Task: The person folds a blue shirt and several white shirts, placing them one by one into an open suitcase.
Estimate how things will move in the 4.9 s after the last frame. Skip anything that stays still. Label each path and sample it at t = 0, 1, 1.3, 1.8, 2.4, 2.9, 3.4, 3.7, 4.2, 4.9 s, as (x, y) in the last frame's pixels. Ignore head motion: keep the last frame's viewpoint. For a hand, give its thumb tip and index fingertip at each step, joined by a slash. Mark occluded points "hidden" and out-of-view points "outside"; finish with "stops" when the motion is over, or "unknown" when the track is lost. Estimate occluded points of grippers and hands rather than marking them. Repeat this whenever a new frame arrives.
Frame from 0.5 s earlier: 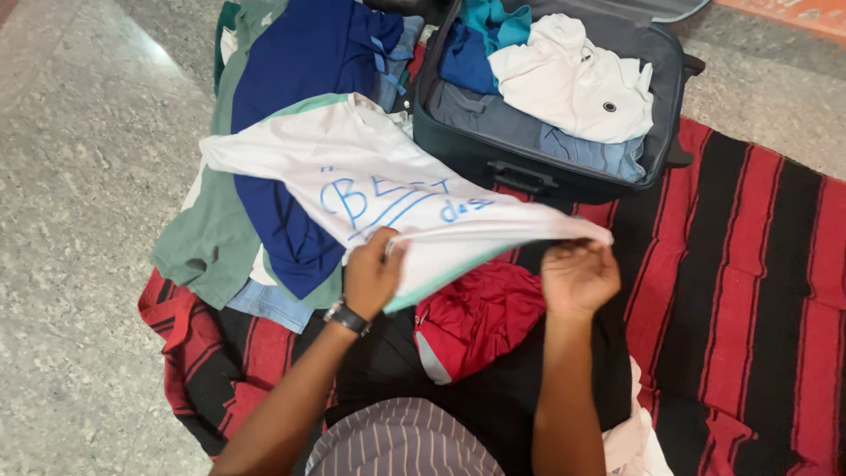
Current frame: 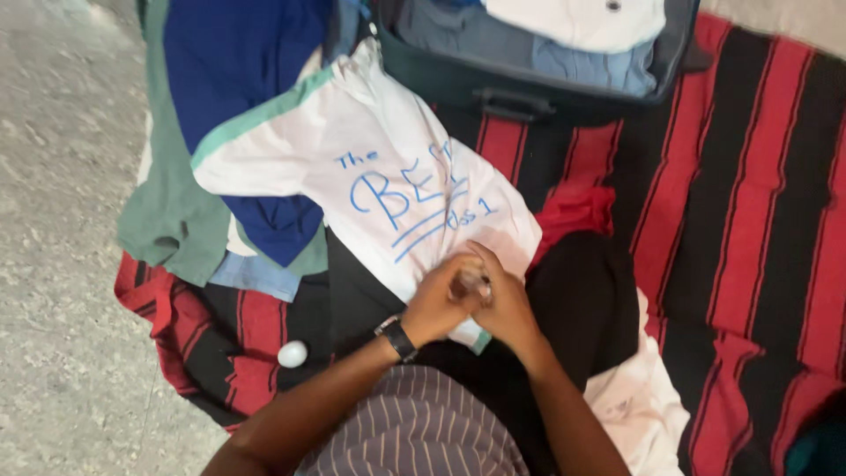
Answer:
white T-shirt with green number 1 and blue lettering: (394, 192) (393, 173) (396, 175) (390, 172) (460, 158) (448, 369) (529, 144) (526, 106) (508, 111) (510, 122)
left hand: (477, 291)/(480, 266) (230, 142)/(244, 130) (174, 154)/(204, 145) (80, 156)/(130, 139) (62, 98)/(105, 75) (136, 6)/outside unknown
right hand: (460, 305)/(469, 247) (489, 272)/(500, 256) (448, 292)/(446, 275) (573, 257)/(575, 253) outside (782, 421)/(780, 419) outside (626, 212)/(653, 202) (592, 225)/(628, 219) (660, 247)/(667, 244)

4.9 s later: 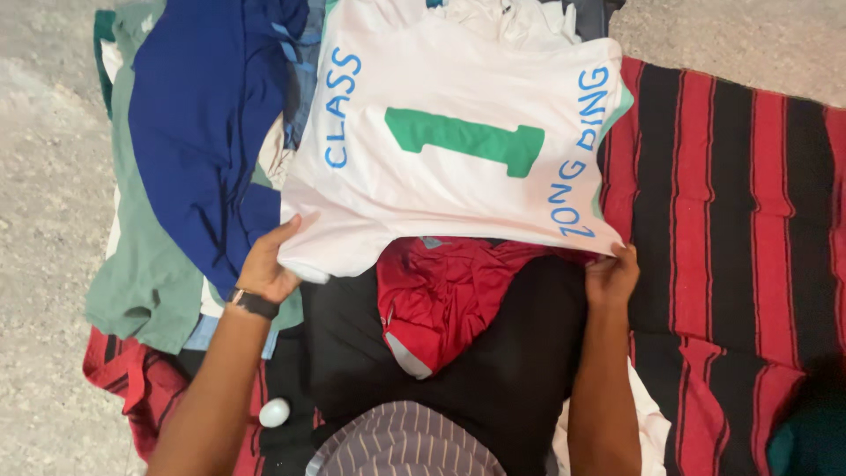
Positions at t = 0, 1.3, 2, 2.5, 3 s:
white T-shirt with green number 1 and blue lettering: (460, 145) (445, 285) (448, 269) stops
left hand: (298, 222)/(318, 219) outside (243, 255)/(261, 236) (301, 321)/(298, 322) (246, 295)/(247, 301)
right hand: (614, 247)/(620, 244) (665, 408)/(661, 399) (656, 306)/(651, 296) (610, 346)/(611, 349) (661, 352)/(671, 346)

